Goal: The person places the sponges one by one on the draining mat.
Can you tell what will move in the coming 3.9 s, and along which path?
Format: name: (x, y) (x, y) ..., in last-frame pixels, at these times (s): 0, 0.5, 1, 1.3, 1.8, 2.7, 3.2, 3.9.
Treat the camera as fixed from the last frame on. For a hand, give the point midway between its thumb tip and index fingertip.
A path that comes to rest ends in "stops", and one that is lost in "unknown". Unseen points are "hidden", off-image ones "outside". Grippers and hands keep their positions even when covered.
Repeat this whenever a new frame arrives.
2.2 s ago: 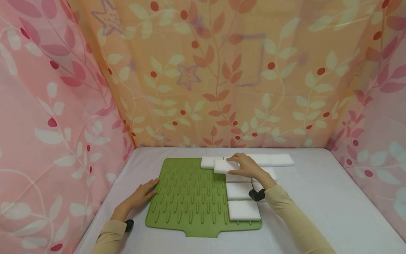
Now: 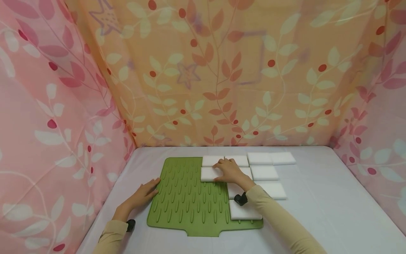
right hand: (212, 175) (216, 174) (227, 170) (235, 165) (248, 160) (269, 155) (278, 157) (281, 158)

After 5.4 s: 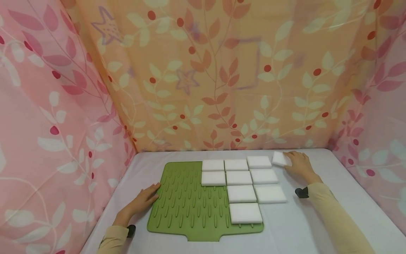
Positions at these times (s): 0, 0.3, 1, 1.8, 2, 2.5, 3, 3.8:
white rectangular sponge: (284, 159) (283, 159) (278, 159) (268, 159) (265, 160) (256, 161) (247, 164) (233, 170)
right hand: (286, 160) (286, 160) (280, 160) (270, 161) (266, 161) (256, 163) (248, 166) (233, 173)

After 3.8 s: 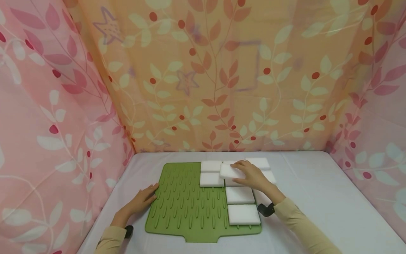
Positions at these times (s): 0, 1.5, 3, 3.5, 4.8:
white rectangular sponge: (232, 171) (212, 192) stops
right hand: (231, 174) (210, 194) (212, 194) (221, 185) (243, 167)

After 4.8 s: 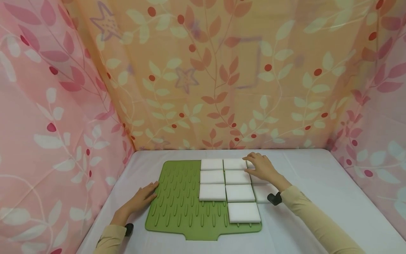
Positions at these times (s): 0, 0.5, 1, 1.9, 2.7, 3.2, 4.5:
right hand: (244, 166) (252, 162) (257, 161) (260, 162) (262, 161) (261, 157) (256, 161)

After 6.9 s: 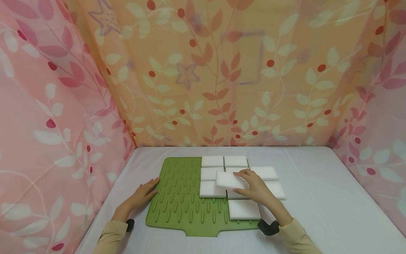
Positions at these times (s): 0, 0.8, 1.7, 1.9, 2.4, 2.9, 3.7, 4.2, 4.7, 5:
white rectangular sponge: (230, 181) (217, 198) (213, 208) stops
right hand: (233, 183) (220, 199) (215, 210) (214, 210) (215, 208) (226, 195) (245, 182) (255, 183) (263, 189) (268, 194)

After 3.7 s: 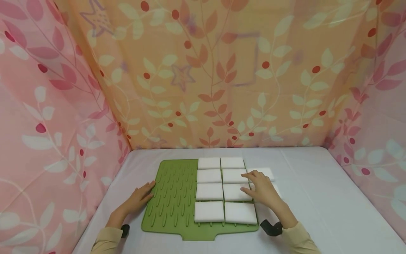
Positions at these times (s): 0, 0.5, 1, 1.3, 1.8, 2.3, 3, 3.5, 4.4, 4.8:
white rectangular sponge: (266, 193) (266, 193) (266, 193) (266, 193) (266, 193) (266, 191) (266, 187) (256, 180) (230, 178) (220, 177)
right hand: (241, 184) (251, 185) (260, 191) (264, 196) (270, 195) (272, 194) (270, 188) (259, 179) (233, 176) (224, 174)

